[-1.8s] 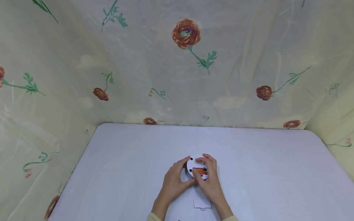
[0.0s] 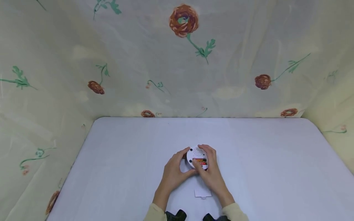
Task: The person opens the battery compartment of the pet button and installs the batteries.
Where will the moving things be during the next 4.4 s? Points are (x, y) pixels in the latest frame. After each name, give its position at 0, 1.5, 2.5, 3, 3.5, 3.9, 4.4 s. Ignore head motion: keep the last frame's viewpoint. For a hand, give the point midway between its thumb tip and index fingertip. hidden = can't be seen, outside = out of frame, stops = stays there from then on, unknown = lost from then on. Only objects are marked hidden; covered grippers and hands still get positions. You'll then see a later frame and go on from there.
white battery cover: (202, 193) (203, 193) (204, 187) (207, 178) (204, 164) (201, 162) (199, 162)
right hand: (201, 150) (211, 187) (212, 183) (214, 175) (211, 164) (208, 160) (207, 160)

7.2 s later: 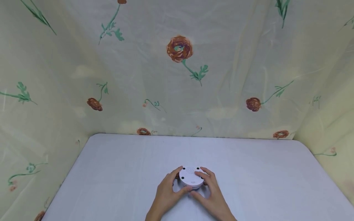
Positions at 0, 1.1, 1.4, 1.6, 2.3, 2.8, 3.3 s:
right hand: (199, 177) (203, 173) (204, 173) (204, 172) (198, 178) (200, 175) (202, 174)

